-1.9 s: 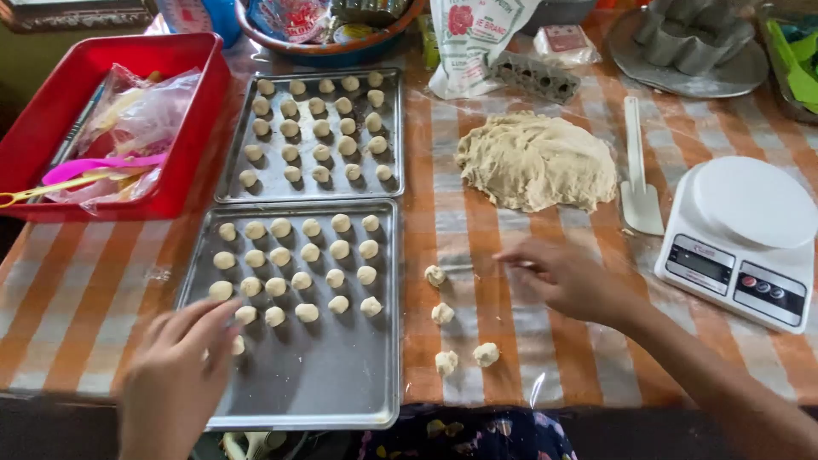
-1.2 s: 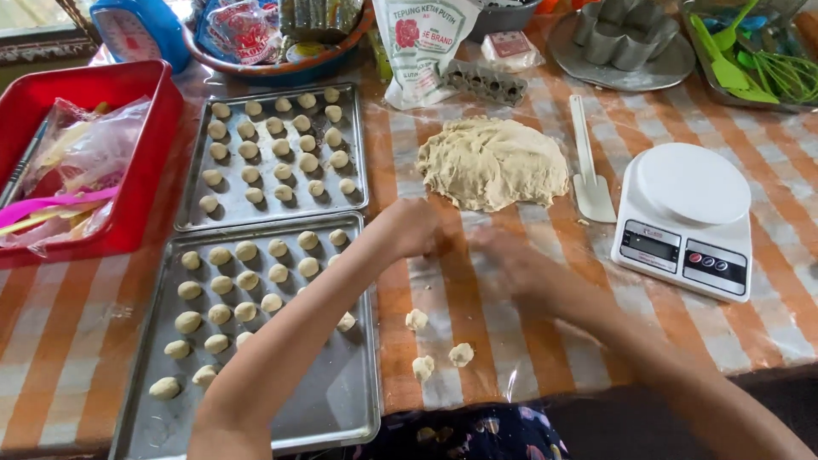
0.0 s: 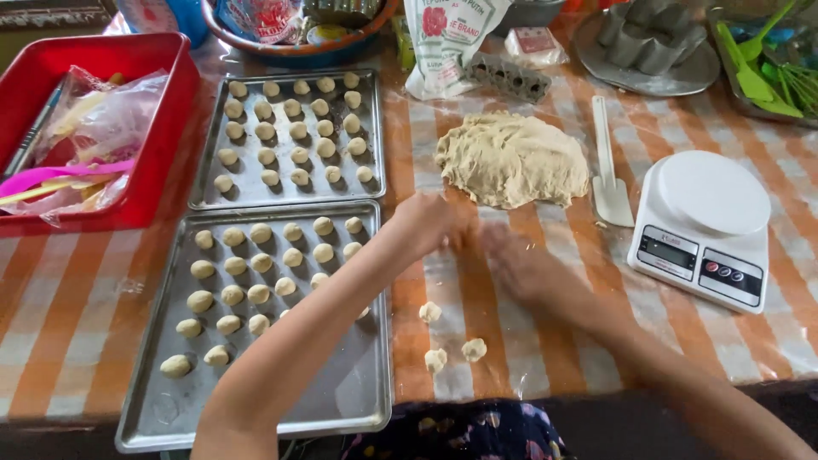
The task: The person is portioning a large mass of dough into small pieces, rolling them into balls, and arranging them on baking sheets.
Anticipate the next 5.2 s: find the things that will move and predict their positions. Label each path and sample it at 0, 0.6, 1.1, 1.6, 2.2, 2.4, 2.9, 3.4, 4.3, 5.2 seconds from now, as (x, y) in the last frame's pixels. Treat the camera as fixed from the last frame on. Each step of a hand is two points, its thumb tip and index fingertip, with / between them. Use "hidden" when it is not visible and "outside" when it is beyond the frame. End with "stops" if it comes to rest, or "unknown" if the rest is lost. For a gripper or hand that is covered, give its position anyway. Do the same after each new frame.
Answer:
left hand: (450, 241)/(444, 244) (454, 177)/(445, 160) (455, 225)/(439, 190) (457, 227)/(438, 196) (451, 221)/(439, 199) (452, 218)/(439, 200) (455, 223)/(439, 197) (510, 270)/(509, 277) (264, 372)/(266, 347) (375, 298)/(383, 265)
right hand: (501, 267)/(489, 242) (506, 267)/(493, 245) (502, 273)/(481, 248) (473, 298)/(451, 266) (481, 248)/(478, 204) (461, 289)/(446, 243) (480, 279)/(471, 245) (593, 159)/(542, 162) (571, 174)/(534, 183) (506, 271)/(493, 269)

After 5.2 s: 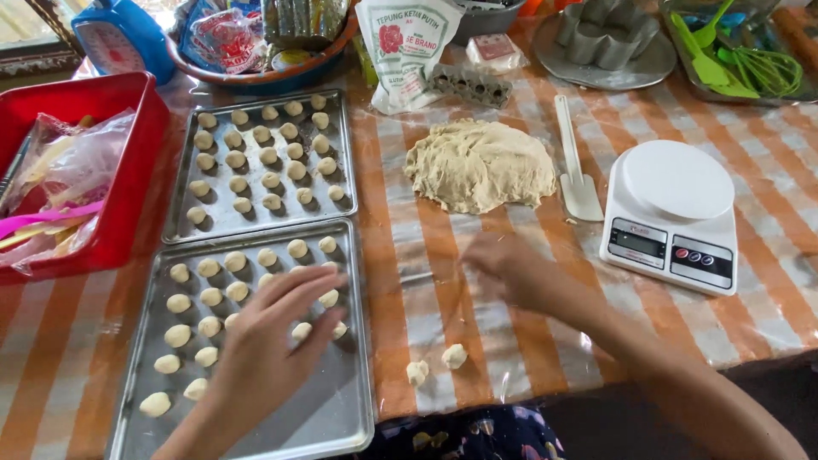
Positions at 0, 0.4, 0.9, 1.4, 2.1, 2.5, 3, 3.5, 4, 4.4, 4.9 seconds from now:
left hand: (339, 313)/(344, 280) (424, 214)/(417, 203) (431, 234)/(416, 212) stops
right hand: (478, 274)/(464, 273) (471, 281)/(477, 276) (466, 261)/(453, 235) (434, 293)/(416, 251) (466, 250)/(456, 215) (465, 256)/(454, 227) (450, 259)/(445, 211) (509, 214)/(492, 227) (463, 270)/(457, 259) (473, 264)/(453, 239) (458, 258)/(444, 226)

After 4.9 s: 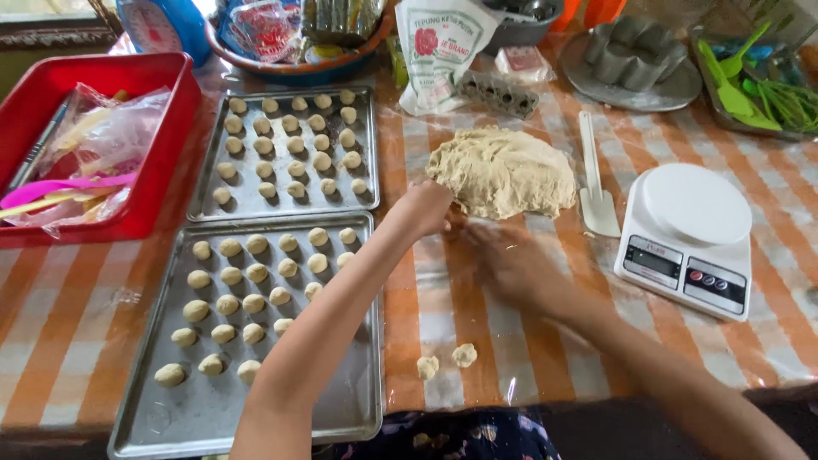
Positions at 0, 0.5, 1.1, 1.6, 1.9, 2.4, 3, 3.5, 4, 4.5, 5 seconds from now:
small dough ball: hidden hidden hidden (492, 289) (452, 303) (381, 328) (287, 361) stops
left hand: (448, 232)/(438, 212) (445, 231)/(435, 211) (448, 237)/(435, 216) (433, 208)/(434, 209) (497, 295)/(498, 298) (344, 305)/(365, 294) (296, 379)/(289, 335) (261, 370)/(255, 351) (426, 258)/(424, 249) (437, 249)/(430, 212) (432, 245)/(427, 211)
right hand: (475, 263)/(464, 230) (464, 283)/(454, 251) (479, 301)/(472, 264) (484, 250)/(482, 219) (546, 206)/(520, 185) (549, 202)/(527, 192) (535, 206)/(517, 196) (487, 367)/(451, 351) (498, 284)/(471, 266) (472, 282)/(459, 260) (475, 258)/(458, 223)

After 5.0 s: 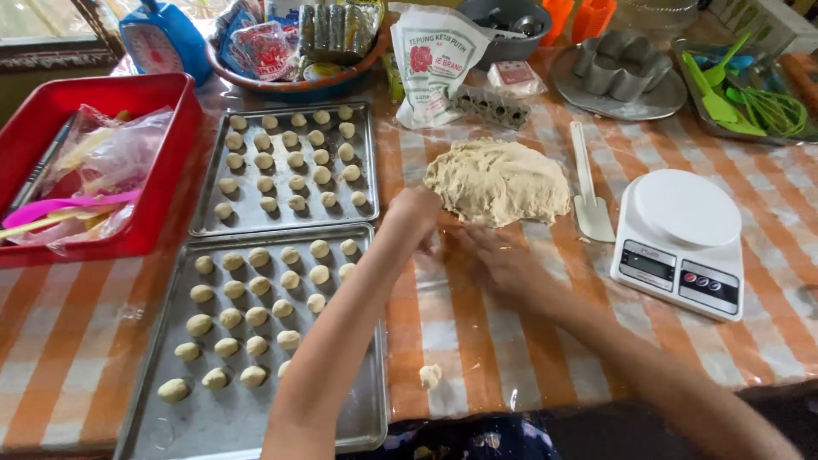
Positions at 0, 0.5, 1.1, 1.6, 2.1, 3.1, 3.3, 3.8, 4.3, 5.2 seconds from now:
left hand: (430, 255)/(424, 222) (420, 226)/(420, 216) (419, 252)/(416, 227) (420, 248)/(417, 225) (418, 248)/(414, 220) (418, 229)/(417, 218) (417, 240)/(416, 225) (419, 231)/(418, 216) (416, 249)/(413, 222) (415, 253)/(413, 225)
right hand: (472, 266)/(456, 233) (450, 276)/(438, 240) (462, 322)/(452, 288) (484, 279)/(481, 246) (472, 261)/(467, 223) (431, 322)/(419, 259) (456, 314)/(460, 270) (457, 293)/(455, 236) (472, 282)/(464, 241) (470, 269)/(467, 238)

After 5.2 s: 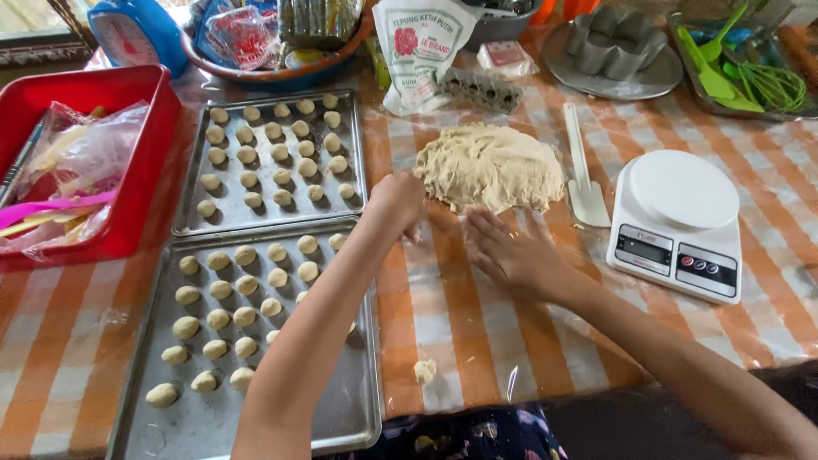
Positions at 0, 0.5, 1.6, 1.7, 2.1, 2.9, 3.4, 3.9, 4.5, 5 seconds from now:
left hand: (410, 245)/(407, 216) (407, 229)/(407, 211) (474, 302)/(476, 310) (441, 298)/(447, 294) (320, 377)/(331, 360) (312, 374)/(318, 364) (407, 363)/(422, 383) (463, 237)/(471, 218) (405, 210)/(400, 193) (404, 210)/(400, 194)
right hand: (466, 261)/(462, 228) (469, 255)/(464, 220) (516, 200)/(504, 177) (520, 197)/(506, 174) (524, 201)/(514, 176) (503, 219)/(492, 193) (496, 226)/(483, 212) (494, 227)/(479, 225) (449, 277)/(432, 232) (448, 316)/(429, 304)

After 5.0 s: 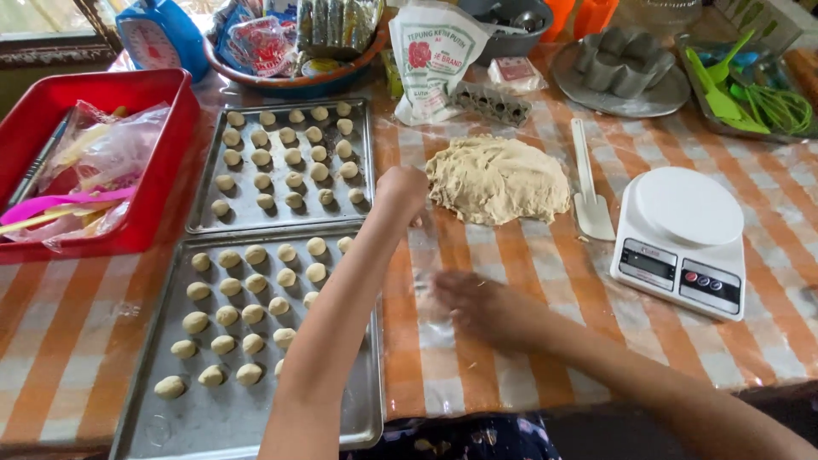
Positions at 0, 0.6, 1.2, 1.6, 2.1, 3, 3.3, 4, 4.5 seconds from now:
left hand: (412, 215)/(409, 200) (419, 255)/(418, 225) (424, 257)/(418, 223) (425, 254)/(417, 217) (417, 246)/(413, 218) (417, 241)/(411, 215) (484, 241)/(477, 251) (363, 345)/(371, 345) (358, 383)/(366, 352)
right hand: (453, 318)/(435, 307) (473, 257)/(459, 228) (446, 318)/(430, 290) (441, 313)/(423, 278) (437, 305)/(423, 259) (433, 307)/(411, 257) (561, 211)/(532, 191) (545, 228)/(523, 219) (557, 224)/(561, 197)

